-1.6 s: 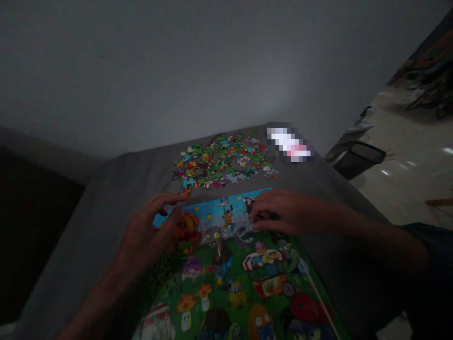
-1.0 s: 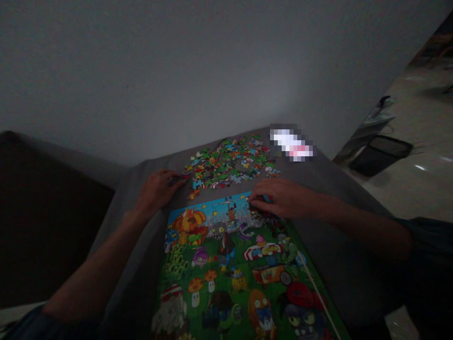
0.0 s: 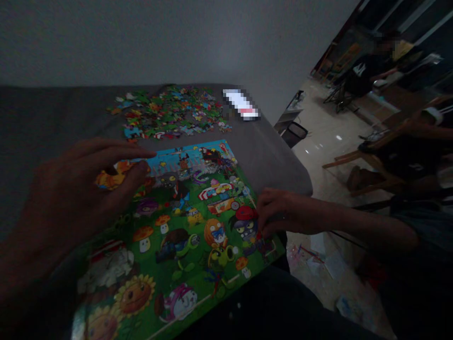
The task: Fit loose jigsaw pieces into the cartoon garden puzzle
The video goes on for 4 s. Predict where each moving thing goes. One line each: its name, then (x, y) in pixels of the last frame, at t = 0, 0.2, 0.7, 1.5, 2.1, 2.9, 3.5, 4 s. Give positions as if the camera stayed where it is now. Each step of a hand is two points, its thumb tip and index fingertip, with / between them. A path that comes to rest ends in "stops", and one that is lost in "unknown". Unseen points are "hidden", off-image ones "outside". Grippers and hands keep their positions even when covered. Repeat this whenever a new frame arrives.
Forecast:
orange jigsaw piece: (132, 141) (132, 141) (132, 141) (132, 141) (95, 138) (116, 170) (121, 172) (137, 175)
left hand: (144, 168)/(150, 152) (148, 171)/(151, 158) (147, 170)/(152, 161) (120, 152)/(119, 146) (100, 145)/(100, 151) (118, 175)/(128, 174) (121, 177)/(128, 179) (136, 177)/(138, 181)
right hand: (262, 237)/(261, 236) (266, 243)/(266, 245) (261, 252)/(260, 249) (186, 140)/(188, 145) (193, 146)/(193, 148) (194, 148)/(194, 151) (194, 151)/(193, 153) (193, 153)/(192, 156)

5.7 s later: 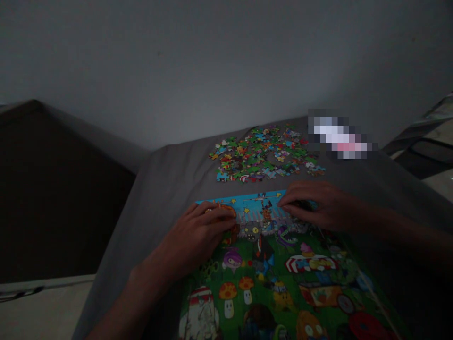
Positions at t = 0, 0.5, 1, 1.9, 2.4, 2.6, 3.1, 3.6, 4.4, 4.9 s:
yellow-orange jigsaw piece: (214, 157) (214, 157) (214, 157) (214, 157) (214, 157) (213, 156) (201, 172) (220, 226) (215, 224) (206, 214)
left hand: (227, 230)/(238, 228) (222, 229)/(234, 222) (222, 229)/(234, 221) (207, 210)/(207, 190) (214, 171)/(215, 161) (210, 160)/(209, 153) (204, 177)/(198, 167) (216, 231)/(229, 224) (215, 229)/(224, 221) (207, 217)/(214, 210)
right hand: (285, 208)/(281, 211) (258, 261)/(239, 224) (257, 260)/(240, 224) (275, 225)/(259, 212) (282, 213)/(268, 209) (281, 212)/(268, 209) (287, 207)/(271, 205) (287, 209)/(271, 209) (287, 211)/(274, 211) (287, 211)/(275, 213)

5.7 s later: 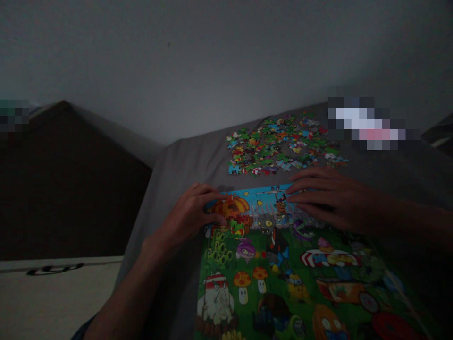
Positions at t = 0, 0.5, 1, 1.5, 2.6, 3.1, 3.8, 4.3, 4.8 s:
jigsaw piece with beige back: hidden hidden hidden hidden (228, 144) (296, 194) (227, 171) hidden hidden
left hand: (225, 220)/(228, 199) (226, 224)/(231, 205) (225, 222)/(231, 207) (218, 172)/(219, 165) (231, 149)/(227, 146) (292, 192)/(280, 211) (225, 170)/(226, 166) (224, 176)/(226, 175) (221, 175)/(225, 172)
right hand: (303, 205)/(289, 206) (303, 205)/(289, 206) (302, 206)/(288, 206) (301, 203)/(286, 204) (300, 202)/(286, 202) (303, 200)/(286, 172) (283, 201)/(286, 187) (280, 209)/(275, 199) (281, 208)/(272, 192)

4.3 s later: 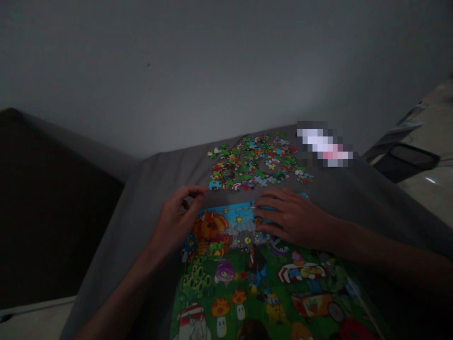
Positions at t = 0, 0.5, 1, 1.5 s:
light blue jigsaw piece: (214, 185) (214, 185) (214, 185) (209, 198)
left hand: (204, 195)/(206, 193) (202, 194)/(206, 189) (212, 189)/(213, 181) (206, 205)/(201, 196)
right hand: (259, 227)/(254, 216) (259, 226)/(251, 210) (269, 215)/(258, 210) (271, 214)/(259, 212)

